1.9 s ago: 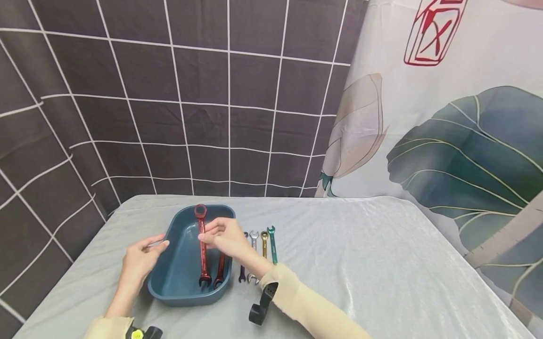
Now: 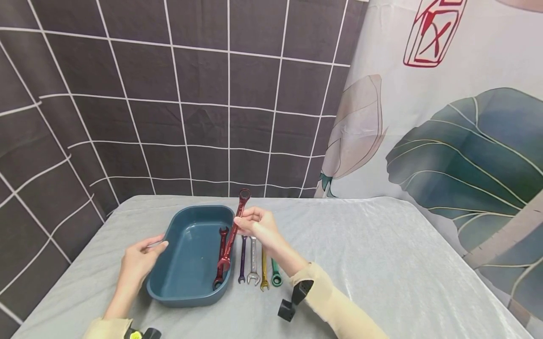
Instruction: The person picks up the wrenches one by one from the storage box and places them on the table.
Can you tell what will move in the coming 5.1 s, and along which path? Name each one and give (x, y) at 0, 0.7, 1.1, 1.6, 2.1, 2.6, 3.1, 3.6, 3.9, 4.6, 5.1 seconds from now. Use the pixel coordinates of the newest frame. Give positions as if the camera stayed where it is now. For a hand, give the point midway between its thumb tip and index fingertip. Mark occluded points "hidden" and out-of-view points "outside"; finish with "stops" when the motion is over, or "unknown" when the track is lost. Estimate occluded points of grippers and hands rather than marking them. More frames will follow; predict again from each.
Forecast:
red combination wrench: (234, 233) (244, 230) (250, 230) (258, 233) (265, 239) (272, 243) (278, 247) (284, 250) (287, 252) stops
right hand: (238, 221) (249, 220) (254, 220) (262, 224) (268, 230) (274, 233) (280, 236) (287, 239) (288, 242) (287, 245) (285, 246)

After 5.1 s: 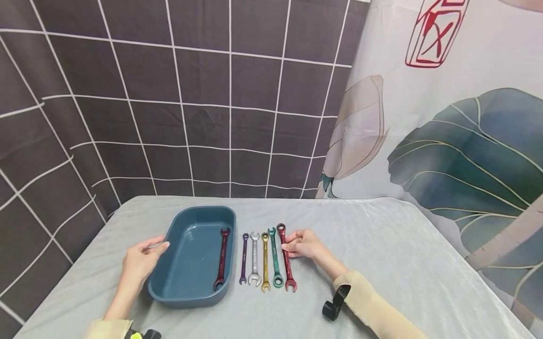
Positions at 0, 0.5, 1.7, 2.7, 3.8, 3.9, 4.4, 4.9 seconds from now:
right hand: (286, 247) (287, 249) (289, 249) (278, 242) (255, 238) (253, 237) (242, 235) (233, 234)

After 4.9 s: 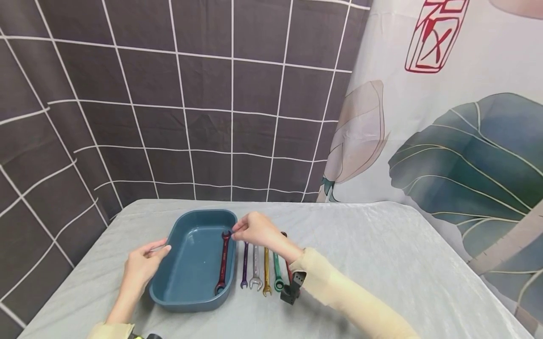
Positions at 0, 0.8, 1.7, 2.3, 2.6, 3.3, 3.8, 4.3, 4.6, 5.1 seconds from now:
dark red combination wrench: (224, 261) (224, 261) (224, 261) (224, 261) (224, 260) (222, 260) (216, 261) (214, 262) (213, 262) (207, 264)
right hand: (234, 237) (218, 247) (216, 260) (220, 259) (220, 261) (221, 265) (217, 264) (215, 260) (214, 259) (208, 267)

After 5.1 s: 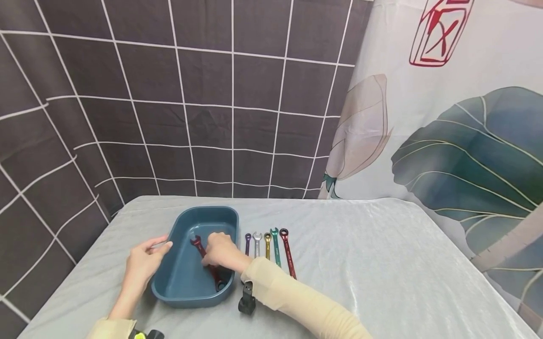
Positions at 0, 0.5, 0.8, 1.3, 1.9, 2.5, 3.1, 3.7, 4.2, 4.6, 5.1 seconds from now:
dark red combination wrench: (208, 261) (207, 262) (206, 262) (204, 262) (203, 262) (200, 255) (195, 249) (196, 238) (205, 235) (210, 235) (212, 234)
right hand: (209, 264) (207, 267) (207, 266) (206, 267) (206, 266) (198, 254) (190, 247) (195, 238) (205, 233) (209, 233) (213, 231)

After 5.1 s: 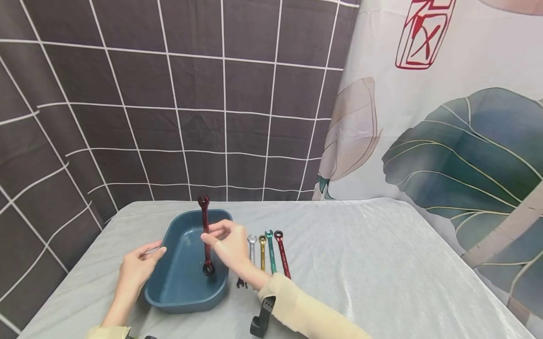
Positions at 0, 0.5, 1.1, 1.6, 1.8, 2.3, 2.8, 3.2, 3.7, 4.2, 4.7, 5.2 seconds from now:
dark red combination wrench: (206, 237) (216, 231) (229, 224) (240, 228) (248, 232) (265, 239) (276, 246) (284, 246) (293, 249) (298, 256) (299, 262) (297, 264)
right hand: (206, 234) (217, 228) (230, 222) (242, 227) (249, 230) (267, 238) (278, 243) (286, 243) (295, 245) (300, 252) (300, 260) (298, 261)

